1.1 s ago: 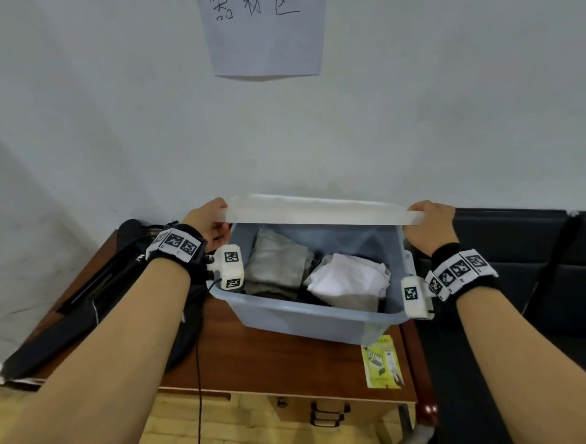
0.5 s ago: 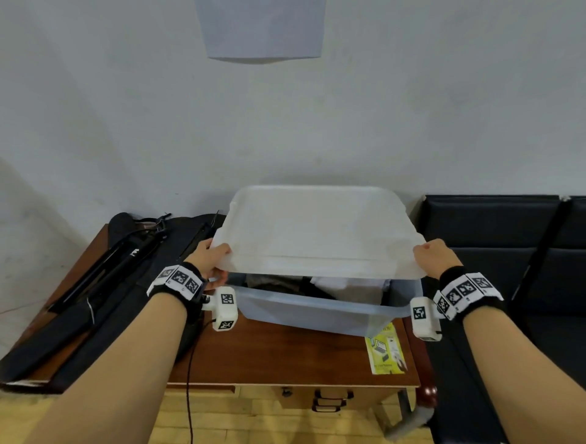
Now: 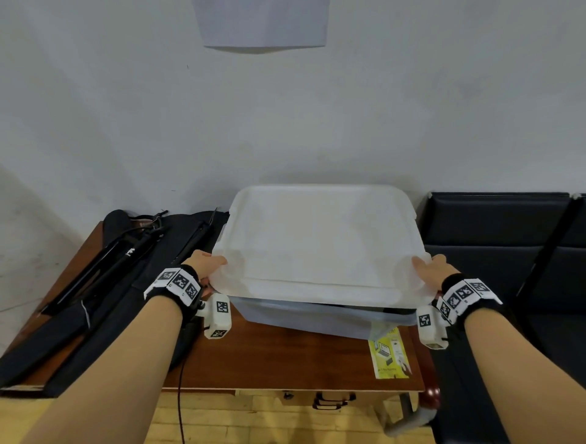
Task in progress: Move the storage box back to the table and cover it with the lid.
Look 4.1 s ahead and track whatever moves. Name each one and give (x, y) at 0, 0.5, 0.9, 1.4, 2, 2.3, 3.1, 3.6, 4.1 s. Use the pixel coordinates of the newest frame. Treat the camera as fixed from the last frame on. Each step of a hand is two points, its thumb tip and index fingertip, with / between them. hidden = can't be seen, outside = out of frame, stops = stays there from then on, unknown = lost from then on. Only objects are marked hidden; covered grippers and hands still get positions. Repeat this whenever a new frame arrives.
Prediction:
white plastic storage box lid: (322, 245) (321, 249) (321, 251) (323, 258) (320, 255) (320, 253) stops
left hand: (224, 262)/(217, 265) (228, 257)/(207, 259) (227, 250)/(218, 251) (234, 245)/(226, 249) (234, 244)/(219, 251) (235, 243)/(219, 254) (232, 249)/(219, 255) (235, 243)/(219, 254) (234, 244)/(218, 255)
right hand: (413, 259)/(436, 263) (407, 263)/(423, 281) (408, 250)/(416, 265) (406, 258)/(417, 271) (397, 238)/(404, 234) (395, 236)/(405, 231) (400, 232)/(411, 253) (400, 238)/(420, 239) (402, 237)/(418, 257)

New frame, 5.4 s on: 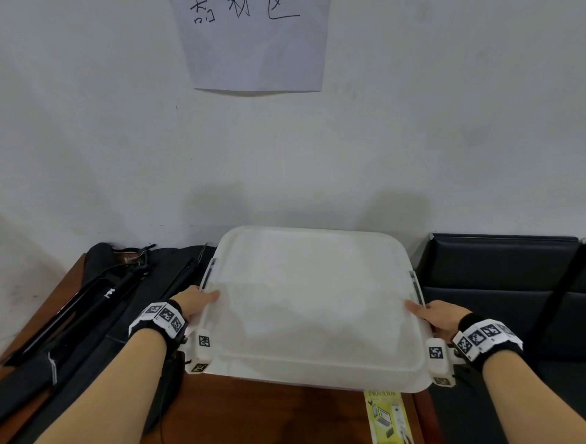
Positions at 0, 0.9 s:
right hand: (399, 307)/(412, 323) (404, 297)/(414, 307)

